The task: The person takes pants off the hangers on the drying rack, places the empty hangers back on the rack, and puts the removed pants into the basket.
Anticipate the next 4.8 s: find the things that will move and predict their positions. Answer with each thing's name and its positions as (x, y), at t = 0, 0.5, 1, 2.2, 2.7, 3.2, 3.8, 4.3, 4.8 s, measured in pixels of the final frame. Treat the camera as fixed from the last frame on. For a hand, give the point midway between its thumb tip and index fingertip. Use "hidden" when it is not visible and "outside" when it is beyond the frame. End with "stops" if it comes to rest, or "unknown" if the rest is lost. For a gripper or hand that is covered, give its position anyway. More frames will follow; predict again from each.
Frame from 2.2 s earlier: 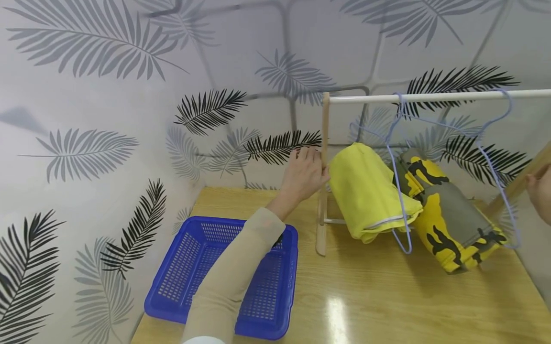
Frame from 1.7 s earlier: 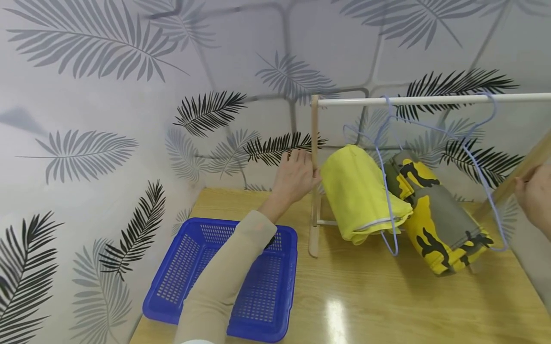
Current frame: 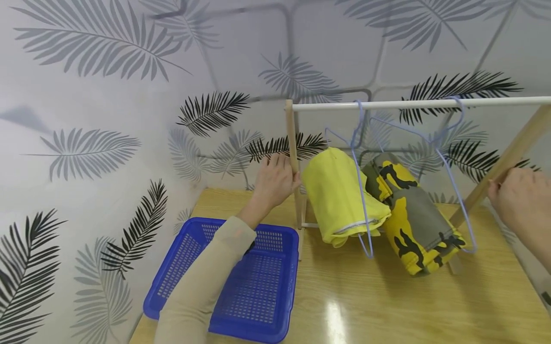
right hand: (486, 185) (481, 187) (479, 186) (478, 182) (478, 173) (455, 175) (399, 182) (362, 191) (347, 191)

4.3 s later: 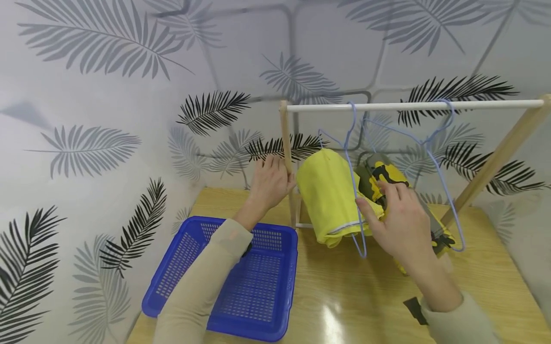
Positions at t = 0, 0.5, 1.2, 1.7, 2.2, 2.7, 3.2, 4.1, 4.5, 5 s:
yellow pants: (334, 197) (334, 197) (334, 197) (331, 197) (332, 201) (335, 202) (336, 199) (342, 198) (343, 205) (343, 212)
light blue wire hanger: (349, 167) (349, 167) (349, 167) (351, 167) (354, 167) (356, 165) (360, 163) (371, 165) (373, 172) (371, 184)
right hand: (361, 191) (346, 191) (348, 195) (359, 194) (368, 191) (372, 188) (376, 186) (389, 193) (392, 203) (390, 216)

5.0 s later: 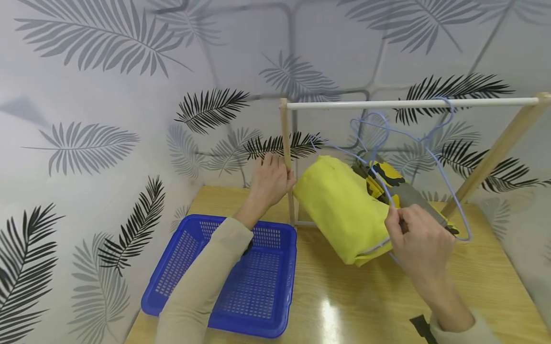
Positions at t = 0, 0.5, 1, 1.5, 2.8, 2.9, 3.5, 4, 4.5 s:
yellow pants: (342, 209) (341, 213) (342, 215) (344, 217) stops
light blue wire hanger: (369, 182) (365, 188) (367, 190) (369, 192) (371, 194) (371, 193) (367, 195) (371, 193) (376, 195)
left hand: (286, 169) (287, 169) (285, 180) (296, 194) (304, 211) (305, 210) (312, 199) stops
right hand: (389, 213) (383, 220) (385, 223) (386, 228) (388, 235) (389, 235) (383, 233) (388, 235) (391, 233)

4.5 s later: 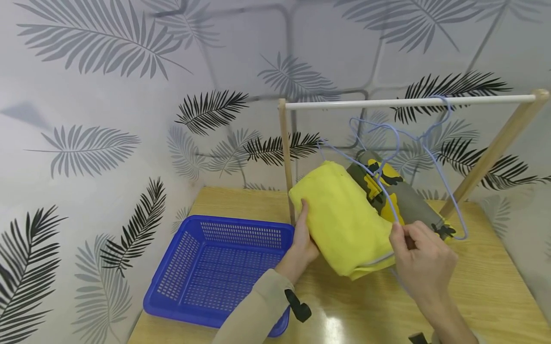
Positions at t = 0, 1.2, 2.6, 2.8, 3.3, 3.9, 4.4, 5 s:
light blue wire hanger: (375, 194) (379, 196) (384, 198) (385, 199) (388, 199) (391, 198) (386, 199) (381, 202)
right hand: (391, 231) (391, 233) (398, 232) (398, 233) (403, 233) (406, 231) (400, 233) (393, 235)

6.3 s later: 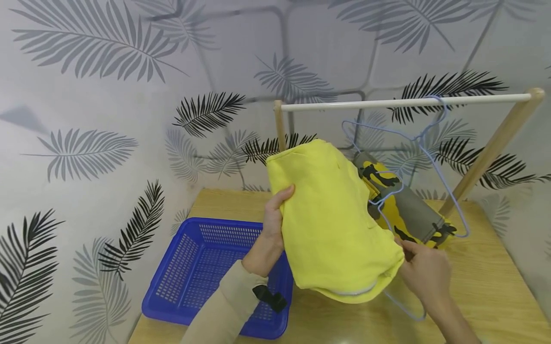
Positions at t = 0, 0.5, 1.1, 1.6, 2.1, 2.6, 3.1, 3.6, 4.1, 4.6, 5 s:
yellow pants: (331, 223) (327, 226) (299, 234) (269, 241) (248, 251) (226, 256) (228, 259) (233, 264) (234, 266) stops
light blue wire hanger: (378, 211) (368, 218) (382, 227) (390, 224) stops
left hand: (299, 186) (296, 189) (276, 197) (253, 204) (239, 212) (225, 213) (230, 220) (238, 226) (236, 227) stops
right hand: (387, 244) (383, 248) (409, 255) (416, 258) stops

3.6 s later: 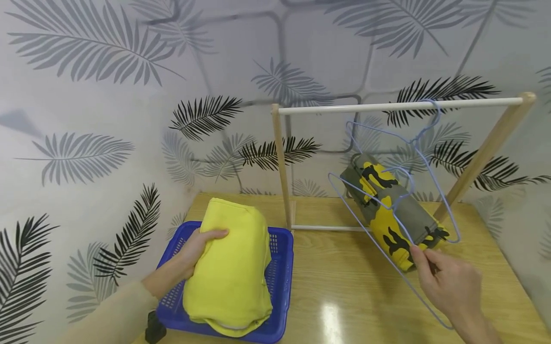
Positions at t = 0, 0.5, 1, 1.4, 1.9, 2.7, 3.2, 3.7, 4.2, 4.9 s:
left hand: (235, 229) (234, 231) (234, 233) (232, 235) (228, 238) (225, 244) (223, 243) (213, 234) (230, 228) (246, 251)

